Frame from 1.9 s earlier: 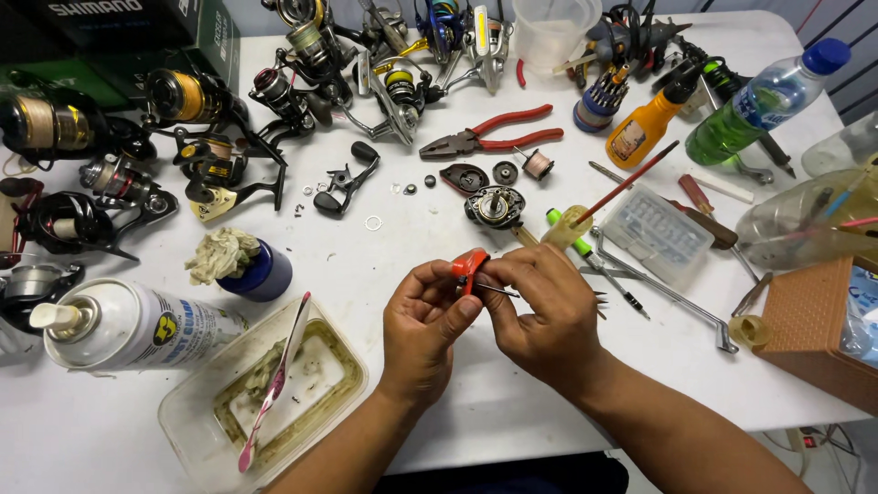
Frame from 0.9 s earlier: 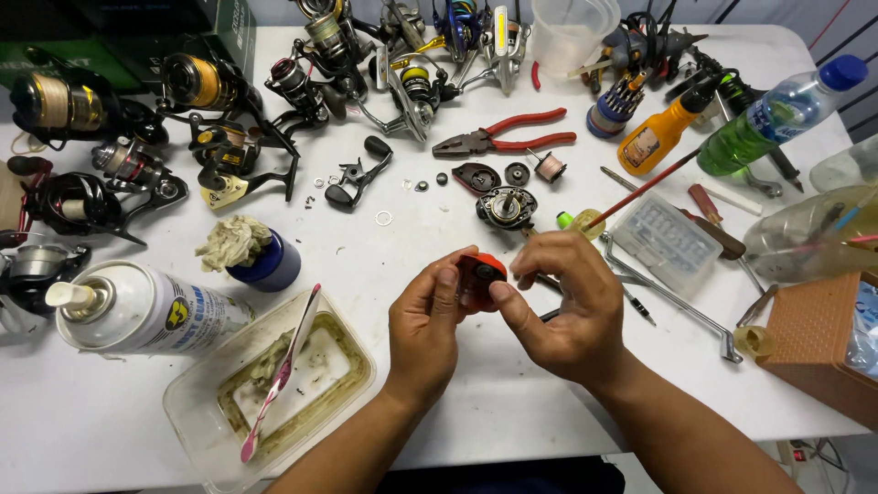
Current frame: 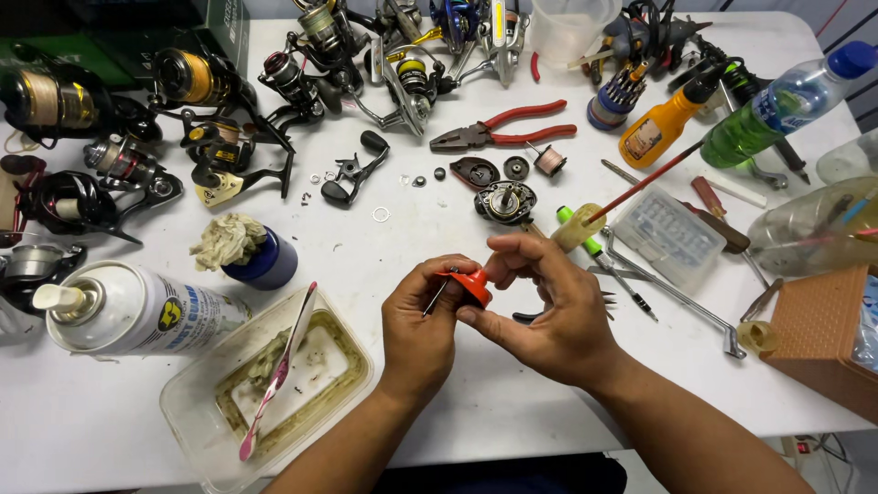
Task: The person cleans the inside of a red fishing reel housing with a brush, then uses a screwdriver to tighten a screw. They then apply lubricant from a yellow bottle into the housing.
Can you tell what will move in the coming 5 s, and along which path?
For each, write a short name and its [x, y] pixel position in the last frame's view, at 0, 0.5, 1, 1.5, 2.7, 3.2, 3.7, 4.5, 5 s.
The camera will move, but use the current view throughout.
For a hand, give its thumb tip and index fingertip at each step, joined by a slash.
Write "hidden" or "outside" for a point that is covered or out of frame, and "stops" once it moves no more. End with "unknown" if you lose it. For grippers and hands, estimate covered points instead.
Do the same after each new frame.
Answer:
red fishing reel housing: [469, 285] [476, 279] [485, 269] [478, 276] [479, 275] [476, 280] stops
left hand: [460, 275]/[470, 268] [456, 272]/[442, 255] [476, 286]/[473, 270] [475, 291]/[470, 276] [475, 295]/[456, 280] [473, 298]/[471, 278] [477, 303]/[476, 283] [471, 300]/[468, 297] [478, 301]/[473, 285]
right hand: [466, 311]/[492, 239] [468, 308]/[482, 253] [476, 313]/[496, 255] [473, 321]/[495, 254] [474, 321]/[498, 254] [466, 322]/[499, 267] [498, 307]/[495, 279] [496, 297]/[500, 286] [489, 302]/[499, 290]

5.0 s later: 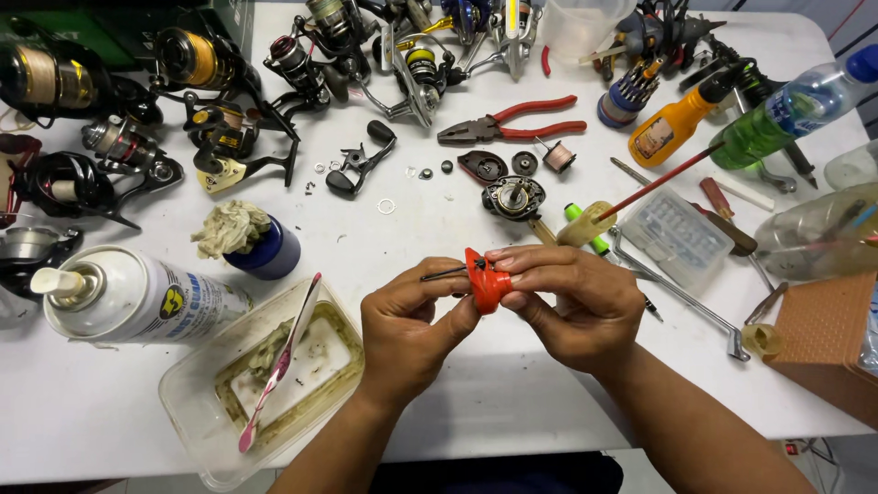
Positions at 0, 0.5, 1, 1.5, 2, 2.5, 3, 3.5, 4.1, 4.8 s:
red fishing reel housing: [486, 281] [482, 281] [490, 270] [498, 263] [496, 268] [498, 269] [501, 273] [499, 267] [535, 264] [553, 282]
left hand: [488, 298]/[483, 281] [483, 293]/[478, 275] [501, 301]/[446, 273] [496, 283]/[485, 279] [488, 288]/[487, 280] [494, 289]/[482, 280] [504, 292]/[444, 289] [501, 284]/[431, 267] [516, 317]/[457, 284] [589, 337]/[534, 251]
right hand: [499, 300]/[509, 288] [497, 298]/[507, 288] [521, 265]/[512, 261] [523, 258]/[513, 253] [520, 269]/[517, 261] [521, 268]/[519, 261] [520, 279]/[527, 271] [518, 269]/[522, 261] [558, 258]/[538, 245] [556, 278]/[529, 248]

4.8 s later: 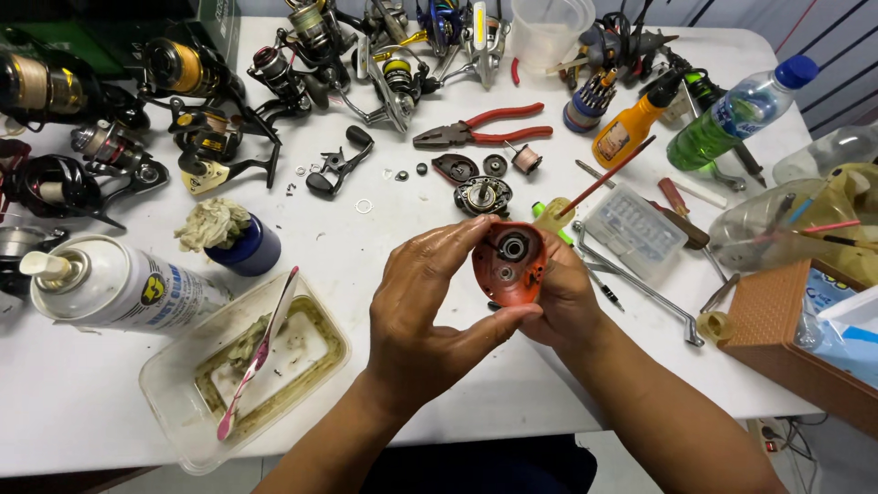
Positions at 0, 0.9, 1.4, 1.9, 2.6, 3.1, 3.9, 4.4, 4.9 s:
red fishing reel housing: [510, 262] [455, 253] [408, 309] [398, 284] [443, 232] [440, 236] [445, 242] stops
thin white ring washer: [364, 206] [364, 206] [361, 210] [359, 214] [474, 215] [466, 226] [448, 233] stops
left hand: [537, 306]/[484, 227] [488, 288]/[436, 221] [438, 354]/[392, 269] [431, 315]/[378, 250] [478, 258]/[430, 202] [461, 254]/[428, 198] [448, 250]/[438, 204] [440, 243]/[439, 209] [448, 247]/[441, 212]
right hand: [517, 262]/[494, 236] [496, 209]/[481, 219] [358, 210]/[362, 205] [358, 206]/[365, 201] [483, 216]/[484, 195] [469, 228]/[474, 210] [455, 232]/[459, 219] stops

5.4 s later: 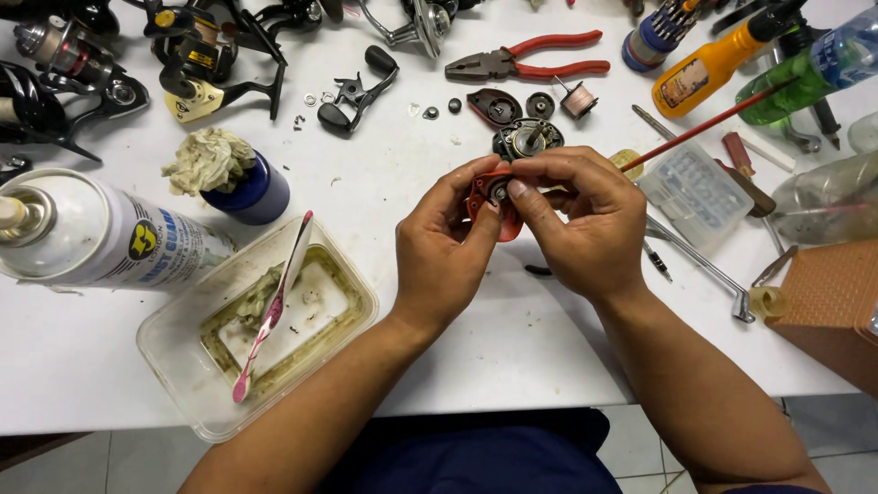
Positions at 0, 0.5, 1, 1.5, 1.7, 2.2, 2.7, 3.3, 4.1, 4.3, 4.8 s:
thin white ring washer: [499, 192] [498, 190] [498, 191] [497, 188] [496, 188] [503, 194] [504, 195] [501, 194] [502, 195] [503, 194] [520, 143]
right hand: [515, 178]/[523, 161] [510, 179]/[521, 163] [512, 181]/[521, 166] [527, 182]/[530, 165] [522, 189]/[527, 167] [516, 191]/[528, 168] [520, 186]/[530, 166] [517, 188]/[526, 169] [520, 188]/[525, 171] [528, 185]/[527, 173] [512, 155]/[517, 136]

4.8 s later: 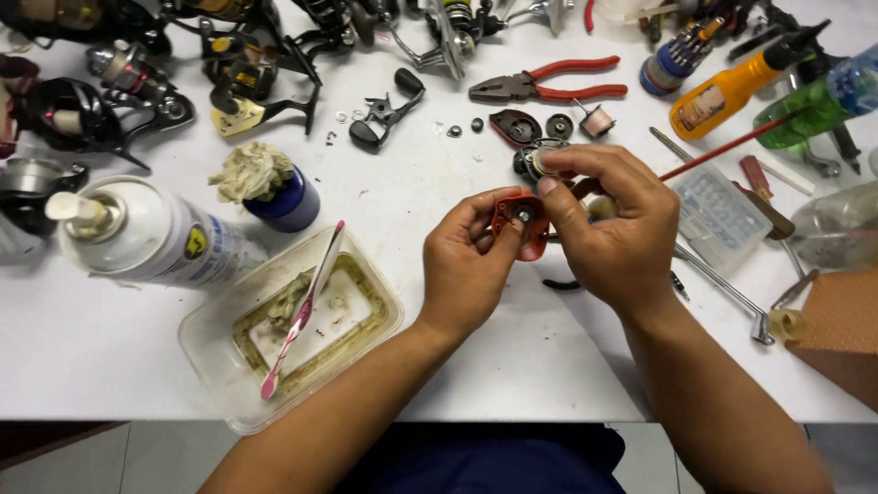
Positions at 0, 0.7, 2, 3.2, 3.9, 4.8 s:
red fishing reel housing: [520, 225] [511, 190] hidden [507, 219] stops
thin white ring washer: [543, 162] hidden hidden [512, 209] stops
left hand: [519, 222]/[518, 190] [504, 222]/[506, 211] [494, 218]/[499, 214] [508, 220]/[507, 186] [494, 225]/[508, 191] [489, 222]/[508, 192]
right hand: [536, 172]/[540, 155] [331, 169]/[337, 169] [338, 145]/[339, 147] [520, 214]/[517, 207] [512, 225]/[509, 222] [520, 233]/[514, 222]

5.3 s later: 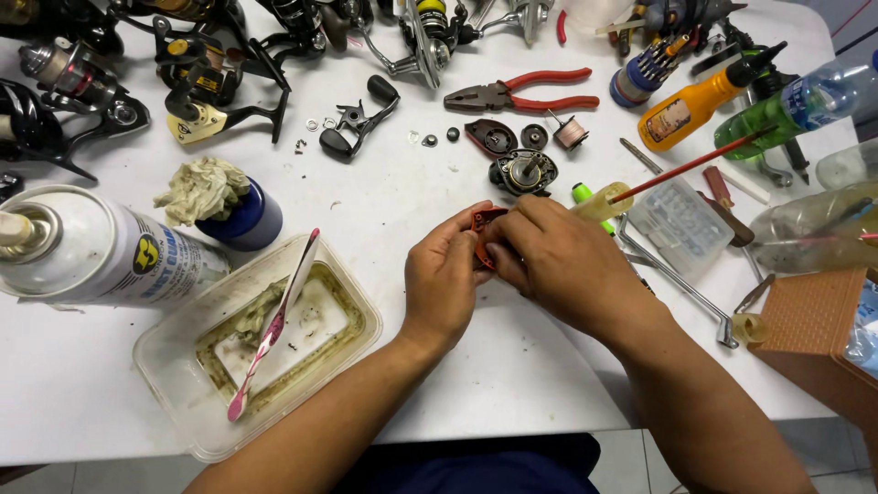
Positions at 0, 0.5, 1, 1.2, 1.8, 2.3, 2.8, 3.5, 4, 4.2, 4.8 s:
red fishing reel housing: [487, 235] [491, 236] [493, 236] [492, 236] [490, 235] [489, 235] [492, 234] [497, 235] [495, 236] [499, 238] [508, 242]
neon green handled screwdriver: [606, 225] [606, 225] [606, 225] [606, 225] [606, 225] [606, 225] [606, 225] [606, 225] [606, 225] [617, 221] [652, 281]
right hand: [495, 246]/[504, 231] [493, 238]/[504, 223] [495, 249]/[497, 234] [496, 246]/[494, 231] [491, 248]/[495, 231] [494, 246]/[502, 224] [499, 245]/[490, 229] [644, 226]/[647, 222] [613, 234]/[622, 231] [599, 229]/[617, 226] [714, 301]/[764, 277]

